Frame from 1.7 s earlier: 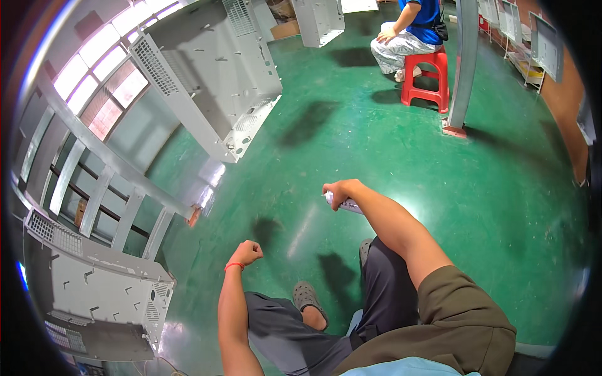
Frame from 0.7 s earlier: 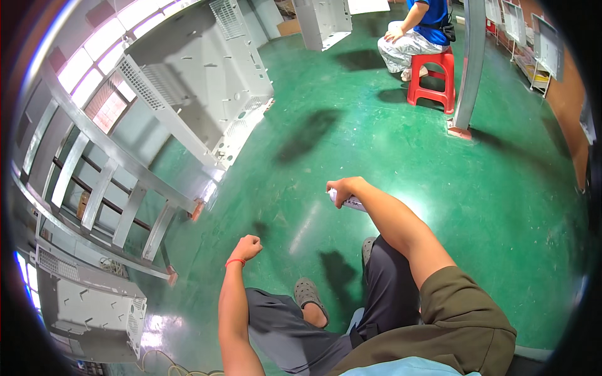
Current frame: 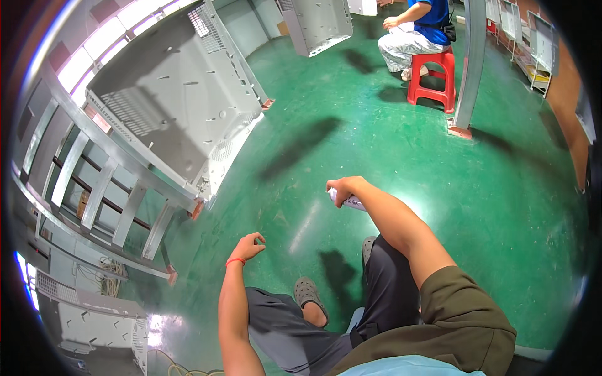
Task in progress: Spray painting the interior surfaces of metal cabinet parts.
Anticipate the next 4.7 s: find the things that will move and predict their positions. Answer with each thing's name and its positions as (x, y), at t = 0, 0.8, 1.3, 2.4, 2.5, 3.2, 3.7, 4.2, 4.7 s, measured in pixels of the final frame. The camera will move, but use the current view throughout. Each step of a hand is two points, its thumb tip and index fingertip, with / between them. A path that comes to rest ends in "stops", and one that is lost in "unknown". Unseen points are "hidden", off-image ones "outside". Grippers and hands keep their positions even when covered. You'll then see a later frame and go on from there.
white spray paint can: (349, 200) (358, 190) (330, 164) (138, 130) (129, 141) (77, 233) (97, 232) (311, 158) (373, 147)
gray vented metal cabinet shell: (179, 99) (179, 99) (163, 101) (116, 173) (114, 176) (103, 177) (102, 183) (119, 148) (119, 148)
left hand: (263, 248)/(262, 242) (272, 224)/(269, 213) (258, 176)/(227, 164) (236, 220)/(208, 211) (234, 222)/(206, 212) (213, 243)/(193, 238) (211, 243)/(189, 237) (227, 225)/(206, 214) (281, 199)/(279, 192)
right hand: (340, 209)/(329, 190) (348, 197)/(337, 178) (316, 167)/(306, 141) (135, 147)/(115, 105) (127, 161)/(105, 118) (77, 253)/(49, 211) (102, 250)/(70, 213) (302, 178)/(277, 153) (367, 153)/(355, 137)

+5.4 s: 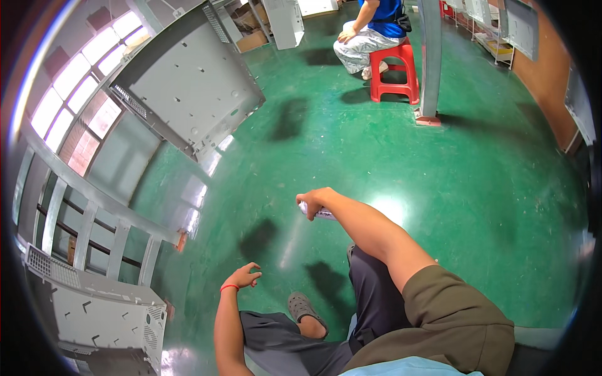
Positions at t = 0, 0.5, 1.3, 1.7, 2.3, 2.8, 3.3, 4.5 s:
white spray paint can: (318, 211) (323, 205) (329, 193) (331, 187) (333, 182) (338, 175) (315, 156) (223, 38)
left hand: (260, 275)/(259, 270) (261, 272)/(260, 268) (266, 259)/(265, 256) (269, 253)/(267, 251) (272, 245)/(270, 243) (243, 194)/(230, 177) (256, 164)/(231, 146) (267, 154)/(234, 141)
right hand: (313, 223)/(299, 204) (318, 216)/(305, 198) (323, 202)/(310, 186) (325, 196)/(312, 182) (328, 190)/(315, 176) (331, 183)/(319, 170) (304, 164)/(287, 151) (205, 49)/(215, 18)

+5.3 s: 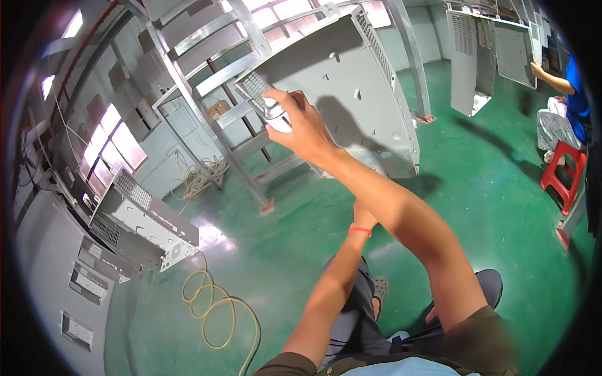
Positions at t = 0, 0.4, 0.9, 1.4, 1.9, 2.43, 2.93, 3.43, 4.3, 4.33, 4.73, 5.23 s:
white spray paint can: (279, 119) (287, 122) (427, 199) (467, 218) (472, 227) (476, 233) (480, 232) (482, 231) (486, 230) (485, 230) (489, 230) (492, 231)
gray vented metal cabinet shell: (334, 99) (336, 97) (359, 107) (356, 135) (383, 131) stops
left hand: (392, 200)/(383, 184) (391, 202)/(382, 187) (333, 196)/(317, 175) (290, 203)/(275, 186) (331, 226)/(329, 220) (389, 242)/(388, 239) (392, 242)/(389, 237) (392, 241)/(389, 237) (397, 239)/(394, 236) (396, 240)/(394, 236) (402, 238)/(399, 233) (434, 178)/(427, 152)
right hand: (271, 129)/(267, 96) (278, 134)/(275, 98) (414, 199)/(417, 168) (458, 213)/(461, 190) (463, 222)/(466, 200) (465, 232)/(465, 211) (471, 232)/(470, 213) (472, 233)/(472, 213) (477, 232)/(475, 213) (477, 232)/(475, 212) (481, 231)/(478, 212) (484, 232)/(481, 213)

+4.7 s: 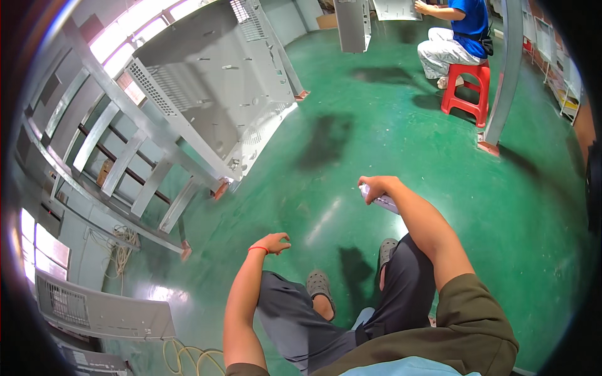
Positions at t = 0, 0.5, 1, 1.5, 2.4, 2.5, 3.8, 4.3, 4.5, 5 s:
white spray paint can: (380, 198) (384, 198) (361, 168) (240, 62) (183, 110) (158, 157) (289, 159) (385, 153) (391, 149) (401, 150)
gray vented metal cabinet shell: (214, 89) (214, 89) (195, 85) (161, 109) (121, 172) (114, 172) (151, 136) (175, 98) stops
left hand: (290, 245)/(287, 240) (284, 185)/(264, 163) (287, 176)/(257, 157) (296, 182)/(263, 162) (255, 209)/(236, 202) (249, 213)/(232, 206) (213, 222)/(194, 215) (291, 174)/(287, 159) (294, 185)/(290, 172) (312, 187)/(310, 184)
right hand: (369, 206)/(360, 185) (373, 204)/(365, 184) (343, 165)/(340, 138) (231, 71)/(221, 37) (175, 122)/(165, 79) (152, 175)/(132, 132) (275, 170)/(253, 140) (374, 157)/(367, 136) (386, 153)/(381, 136) (389, 156)/(388, 144)

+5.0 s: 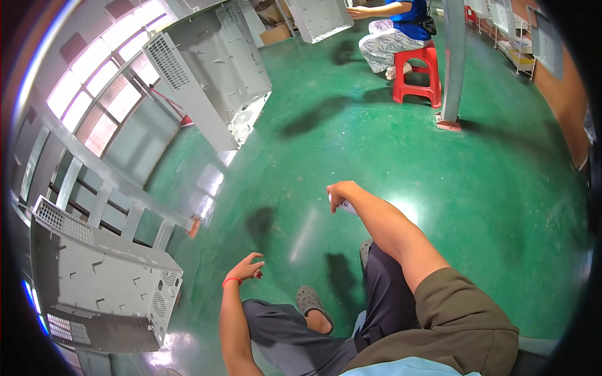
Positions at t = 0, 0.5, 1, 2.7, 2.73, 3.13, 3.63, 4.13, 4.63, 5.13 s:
white spray paint can: (344, 203) (334, 196) (335, 193) (350, 176) (350, 176) (352, 175) (358, 170) (318, 143) (228, 69) (223, 58)
gray vented metal cabinet shell: (209, 73) (209, 73) (209, 73) (209, 73) (209, 73) (209, 73) (209, 73) (196, 87) (190, 97) (186, 105)
left hand: (262, 265)/(261, 260) (257, 258)/(257, 254) (260, 254)/(259, 250) (278, 234)/(276, 233) (277, 235)/(275, 233) (279, 232)/(277, 230) (273, 173)/(254, 154) (261, 161)/(240, 145) (257, 154)/(233, 145) (256, 154)/(232, 147)
right hand: (332, 215)/(330, 199) (328, 208)/(319, 194) (329, 203)/(319, 189) (347, 184)/(337, 172) (347, 184)/(336, 172) (348, 183)/(337, 171) (353, 177)/(342, 165) (304, 148)/(290, 132) (224, 79)/(216, 54) (214, 67)/(214, 42)

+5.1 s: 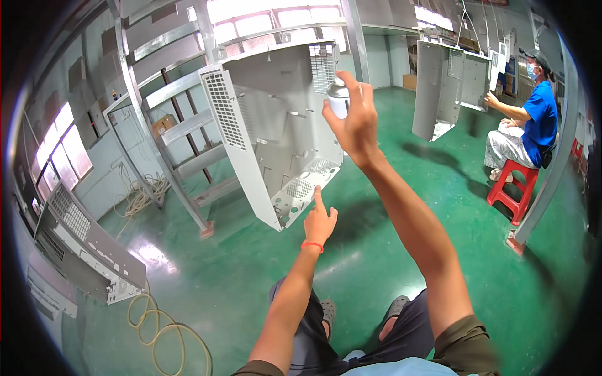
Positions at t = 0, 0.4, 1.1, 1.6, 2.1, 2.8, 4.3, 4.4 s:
white spray paint can: (340, 101) (352, 105) (272, 143) (302, 116) (437, 194) (453, 180) (467, 166) (467, 166)
gray vented metal cabinet shell: (277, 130) (273, 131) (285, 120) (309, 107) (355, 106) stops
left hand: (332, 209)/(314, 187) (325, 210)/(309, 196) (317, 225)/(293, 209) (331, 214)/(309, 198) (365, 208)/(358, 197) (391, 222)/(388, 221) (395, 209)/(396, 205) (395, 209)/(396, 205)
right hand: (327, 105)/(336, 75) (337, 108)/(351, 77) (247, 149)/(254, 86) (286, 122)/(298, 72) (426, 193)/(426, 162) (453, 160)/(455, 158) (465, 150)/(466, 144) (465, 149)/(466, 144)

